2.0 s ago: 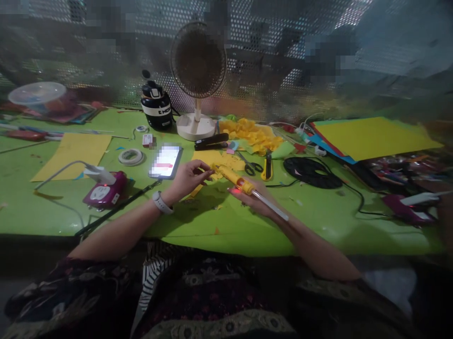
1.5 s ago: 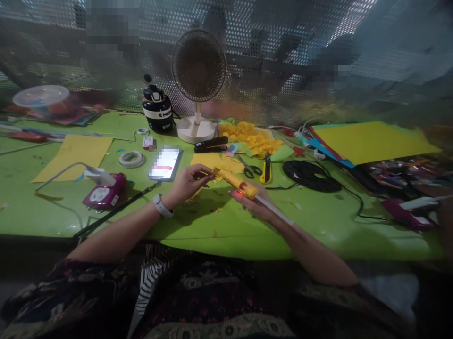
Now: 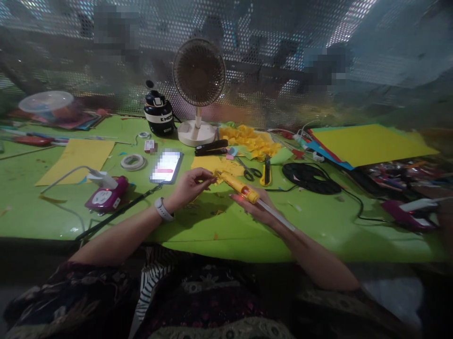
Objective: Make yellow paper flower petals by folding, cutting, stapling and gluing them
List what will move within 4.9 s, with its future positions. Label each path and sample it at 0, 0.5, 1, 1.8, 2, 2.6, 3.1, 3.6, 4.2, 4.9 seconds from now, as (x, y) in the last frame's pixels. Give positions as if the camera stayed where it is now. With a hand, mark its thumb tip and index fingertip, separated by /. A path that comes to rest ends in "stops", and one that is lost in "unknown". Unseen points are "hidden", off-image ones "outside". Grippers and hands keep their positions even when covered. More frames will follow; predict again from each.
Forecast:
yellow hot glue gun: (240, 186) (240, 187) (240, 187) (238, 189) (237, 190) (265, 193) (281, 207) stops
left hand: (216, 180)/(214, 180) (216, 181)/(214, 180) (216, 181)/(214, 180) (216, 181)/(214, 180) (216, 179)/(212, 179) (210, 169)/(203, 169) (210, 170)/(204, 170) (210, 170)/(203, 168) (216, 182)/(216, 179) (220, 189)/(220, 188)
right hand: (230, 196)/(239, 200) (231, 196)/(240, 201) (231, 196)/(241, 201) (229, 197)/(241, 201) (229, 197)/(242, 201) (272, 202)/(266, 194) (267, 198)/(262, 189) (225, 197)/(225, 197) (226, 189)/(224, 191) (225, 189)/(223, 190)

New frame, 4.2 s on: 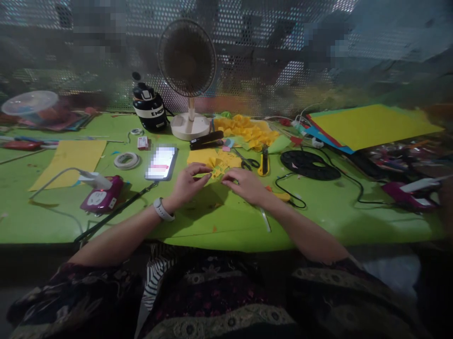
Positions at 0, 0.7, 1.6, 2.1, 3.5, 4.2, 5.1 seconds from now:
left hand: (212, 175)/(212, 173) (216, 182)/(217, 181) (216, 181)/(217, 180) (216, 181)/(217, 180) (215, 185)/(219, 183) stops

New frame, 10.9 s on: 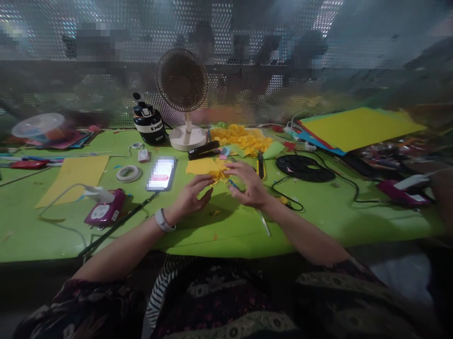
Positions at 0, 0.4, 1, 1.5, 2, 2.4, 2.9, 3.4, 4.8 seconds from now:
left hand: (211, 190)/(217, 182) (210, 188)/(215, 177) (209, 188)/(215, 175) (212, 191)/(221, 181) (208, 186)/(211, 180) (207, 180)/(206, 174) (209, 184)/(208, 189) (196, 167)/(197, 167) (194, 160)/(204, 171)
right hand: (229, 186)/(223, 174) (226, 192)/(219, 173) (235, 174)/(232, 173) (229, 174)/(228, 173) (229, 175)/(227, 175) (229, 176)/(225, 175) (224, 183)/(221, 176) (237, 171)/(236, 164) (213, 158)/(209, 159)

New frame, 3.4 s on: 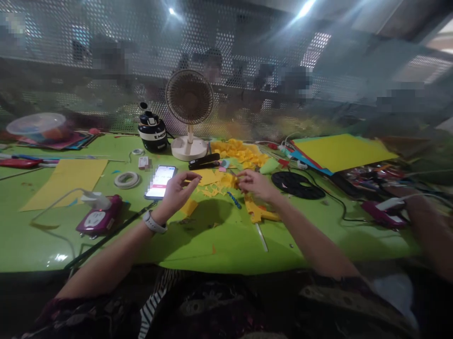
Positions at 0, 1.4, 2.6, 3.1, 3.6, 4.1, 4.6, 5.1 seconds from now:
small folded yellow paper piece: hidden (207, 166) (211, 194) stops
left hand: (199, 178)/(199, 178) (197, 171)/(205, 181) (219, 197)/(223, 199) (218, 197)/(223, 199) (217, 194)/(222, 196) (219, 196)/(224, 195) (220, 203)/(218, 208) (217, 200)/(218, 205)
right hand: (237, 184)/(236, 177) (214, 169)/(210, 170) (217, 194)/(224, 200) (217, 195)/(223, 200) (221, 192)/(229, 184) (222, 192)/(229, 198) (220, 194)/(227, 200) (217, 197)/(226, 204)

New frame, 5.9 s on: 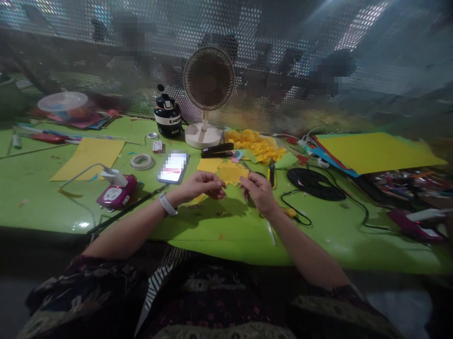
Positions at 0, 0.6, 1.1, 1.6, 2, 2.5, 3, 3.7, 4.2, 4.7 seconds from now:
small folded yellow paper piece: (231, 175) (230, 179) (228, 182) (226, 180) (228, 186) (228, 186) (228, 186) (228, 193) (227, 186) (226, 185)
left hand: (223, 185)/(223, 188) (223, 177)/(219, 185) (223, 175)/(218, 182) (227, 185)/(220, 191) (228, 190)/(230, 192) (230, 191)/(232, 195) (230, 191)/(232, 196) (230, 194)/(228, 200) (231, 191)/(225, 198) (230, 185)/(220, 190)
right hand: (238, 177)/(244, 188) (227, 189)/(233, 197) (222, 194)/(225, 200) (229, 192)/(224, 192) (230, 186)/(231, 186) (230, 188)/(231, 189) (230, 187)/(232, 189) (230, 189)/(237, 197) (227, 188)/(234, 199) (225, 188)/(232, 198)

